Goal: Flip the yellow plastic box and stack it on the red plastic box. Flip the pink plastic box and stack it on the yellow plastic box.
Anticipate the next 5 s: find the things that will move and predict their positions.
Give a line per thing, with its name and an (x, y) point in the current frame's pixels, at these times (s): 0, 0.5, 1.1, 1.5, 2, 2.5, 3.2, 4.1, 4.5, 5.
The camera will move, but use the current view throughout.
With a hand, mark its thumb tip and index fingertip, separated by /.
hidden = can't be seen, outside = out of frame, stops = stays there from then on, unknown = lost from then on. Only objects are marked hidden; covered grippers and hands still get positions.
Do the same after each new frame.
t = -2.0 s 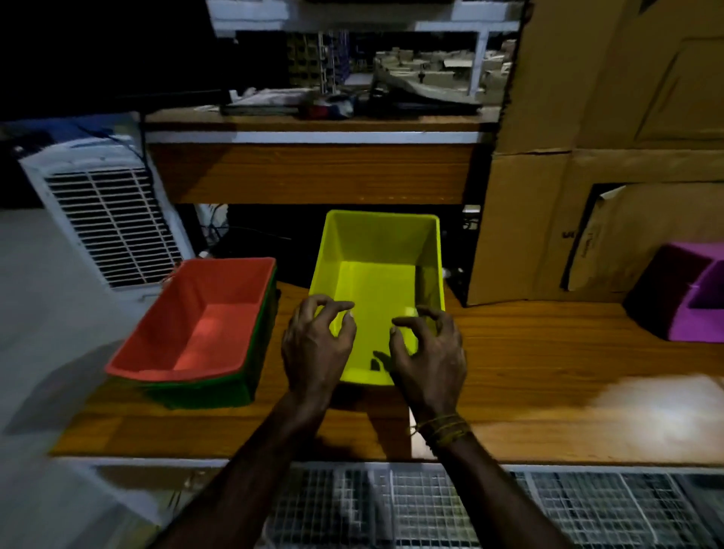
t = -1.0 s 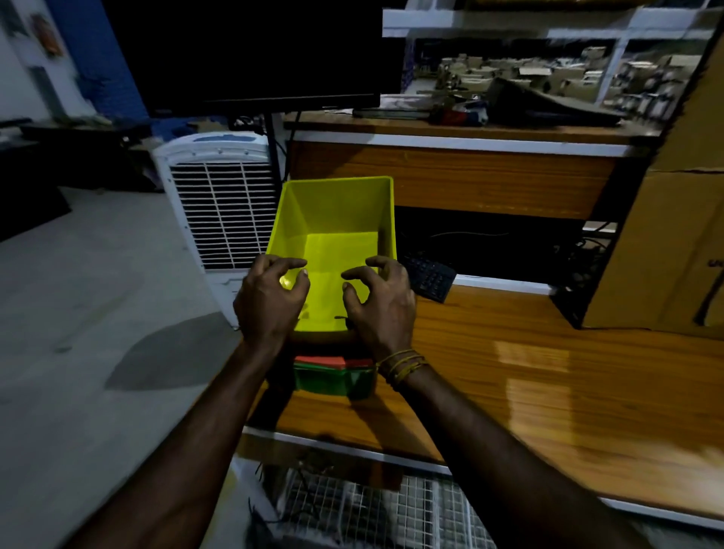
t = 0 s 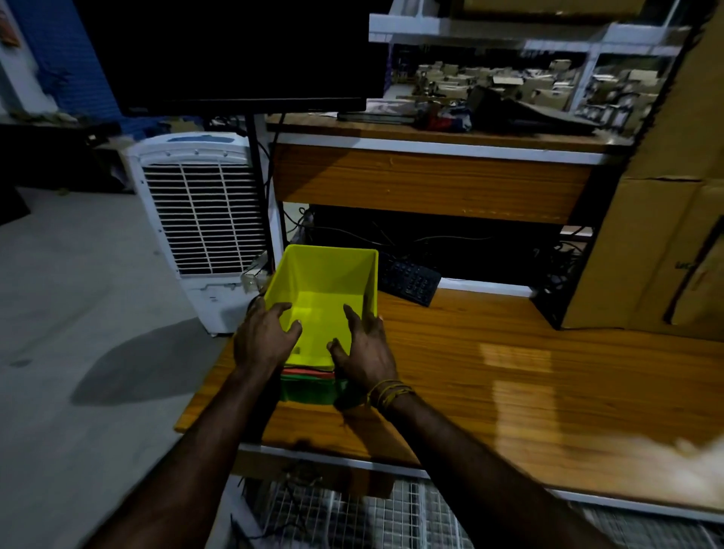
pink plastic box: outside outside outside outside outside outside outside (666, 391) (642, 392) (580, 402)
left hand: (297, 323)/(287, 306) (441, 328)/(438, 314) (689, 366)/(684, 344) outside outside outside outside outside/(718, 340) (656, 365)/(648, 353) (577, 388)/(557, 384)
right hand: (331, 343)/(349, 305) (452, 352)/(466, 323) (710, 378)/outside outside outside outside outside outside outside/(722, 456) (692, 418)/(693, 418)

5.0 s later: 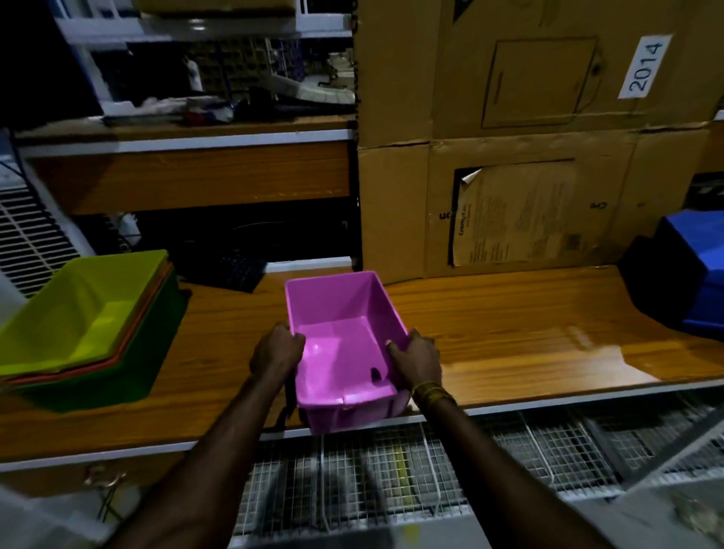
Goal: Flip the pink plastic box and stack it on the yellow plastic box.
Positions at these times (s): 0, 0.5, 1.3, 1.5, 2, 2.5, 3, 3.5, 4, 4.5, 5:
pink plastic box: (345, 349) (332, 306) (335, 348) (332, 349) (333, 345) (327, 345) (327, 343) (295, 337) (239, 327) (79, 228) outside
left hand: (298, 337)/(294, 338) (283, 303)/(291, 314) (280, 343)/(281, 337) (273, 333)/(274, 329) (267, 328)/(275, 328) (296, 374)/(294, 359) (298, 366)/(296, 353) (266, 342)/(268, 333) (213, 305)/(219, 305) (31, 206)/(42, 204) outside
right hand: (386, 341)/(403, 341) (381, 288)/(386, 295) (371, 321)/(372, 306) (373, 325)/(377, 315) (383, 329)/(379, 325) (368, 370)/(376, 350) (358, 367)/(359, 350) (317, 350)/(326, 343) (268, 323)/(275, 318) (113, 236)/(124, 230) outside

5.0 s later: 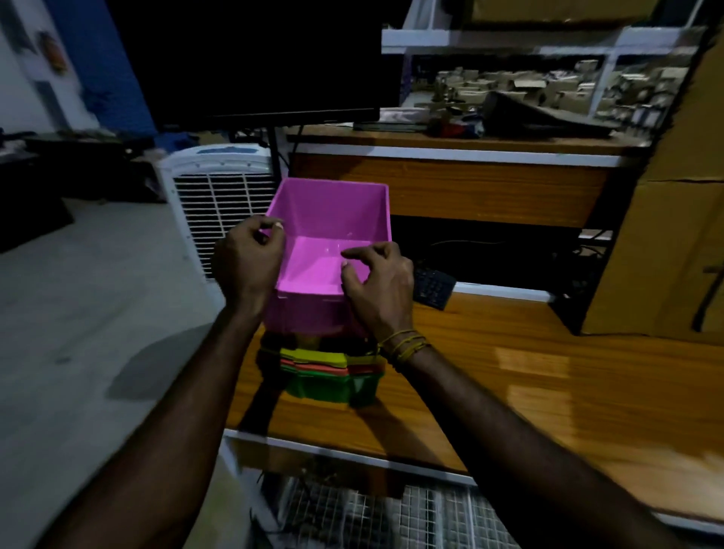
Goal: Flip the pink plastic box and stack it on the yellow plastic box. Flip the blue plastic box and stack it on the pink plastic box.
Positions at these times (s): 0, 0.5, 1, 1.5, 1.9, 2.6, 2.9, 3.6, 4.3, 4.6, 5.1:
pink plastic box: (328, 251) (339, 286) (343, 301) (330, 299) stops
left hand: (275, 224)/(273, 223) (291, 265)/(290, 264) (300, 306)/(299, 299) (431, 296)/(431, 281) (675, 380)/(671, 359) outside outside outside outside outside outside
right hand: (348, 267)/(346, 257) (353, 295)/(356, 278) (352, 336)/(363, 308) (459, 342)/(481, 315) outside outside outside outside outside outside outside

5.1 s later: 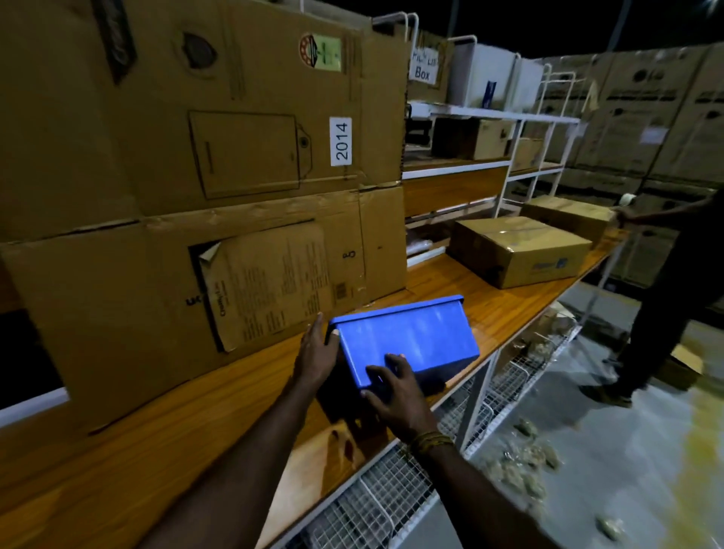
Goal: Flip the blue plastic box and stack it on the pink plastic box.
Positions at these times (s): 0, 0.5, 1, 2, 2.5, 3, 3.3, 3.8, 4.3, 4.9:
blue plastic box: (404, 351) (401, 350) (312, 376) outside outside outside outside outside outside outside
left hand: (337, 332)/(321, 316) (339, 340)/(335, 335) (260, 357)/(256, 355) (28, 458)/(68, 384) outside outside outside outside outside outside
right hand: (362, 391)/(368, 373) (361, 371)/(376, 351) (290, 401)/(309, 369) (108, 452)/(120, 452) outside outside outside outside outside outside

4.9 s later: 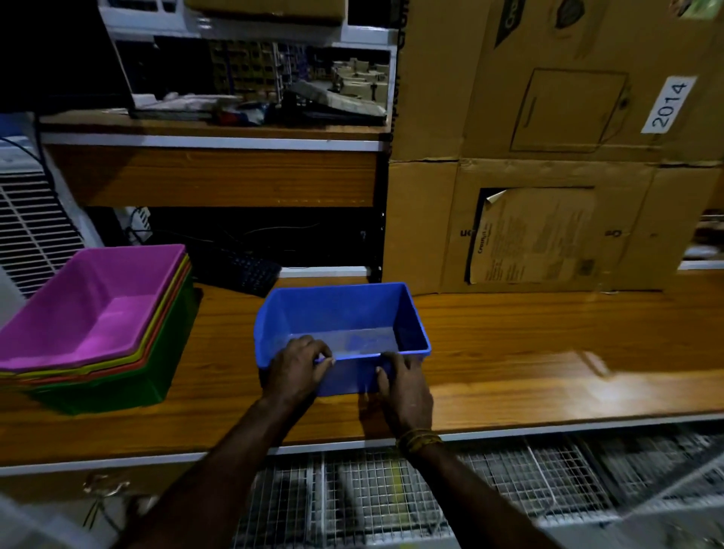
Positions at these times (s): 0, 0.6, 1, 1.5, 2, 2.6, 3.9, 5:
blue plastic box: (342, 335) (351, 342) (357, 354) (352, 353) (316, 354) (232, 307) (34, 265) (77, 302)
left hand: (332, 360)/(329, 361) (361, 371)/(365, 351) (322, 368)/(300, 343) (313, 364)/(305, 344) (283, 358)/(282, 346) (196, 304)/(200, 297) outside (28, 310)/(28, 307)
right hand: (377, 369)/(383, 355) (374, 363)/(410, 339) (395, 352)/(400, 328) (374, 364)/(383, 344) (338, 363)/(348, 351) (260, 319)/(275, 310) (62, 270)/(104, 261) (93, 317)/(132, 294)

